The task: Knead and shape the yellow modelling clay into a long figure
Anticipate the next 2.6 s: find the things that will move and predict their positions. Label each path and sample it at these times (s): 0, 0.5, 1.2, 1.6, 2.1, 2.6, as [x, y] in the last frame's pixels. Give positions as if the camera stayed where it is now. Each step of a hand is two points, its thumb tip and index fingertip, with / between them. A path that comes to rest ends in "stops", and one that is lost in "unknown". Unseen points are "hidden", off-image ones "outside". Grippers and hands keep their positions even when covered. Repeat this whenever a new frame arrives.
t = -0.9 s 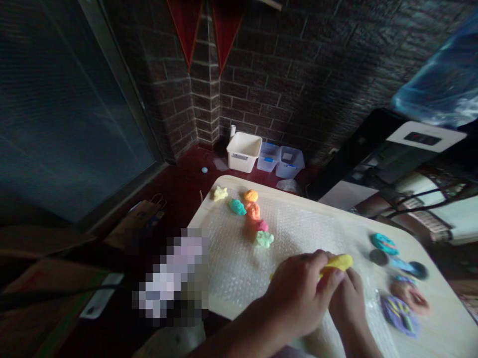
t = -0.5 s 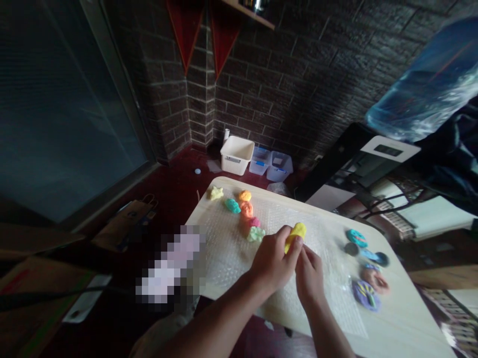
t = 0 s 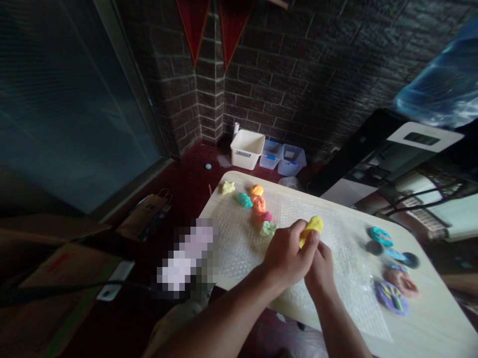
long yellow modelling clay: [309, 232] [337, 280] [323, 286] [297, 237] [315, 222] [317, 232]
left hand: [319, 234]/[312, 245] [369, 305]/[359, 285] [353, 316]/[340, 301] [314, 253]/[321, 245] [320, 223]/[323, 228] [322, 226]/[320, 228]

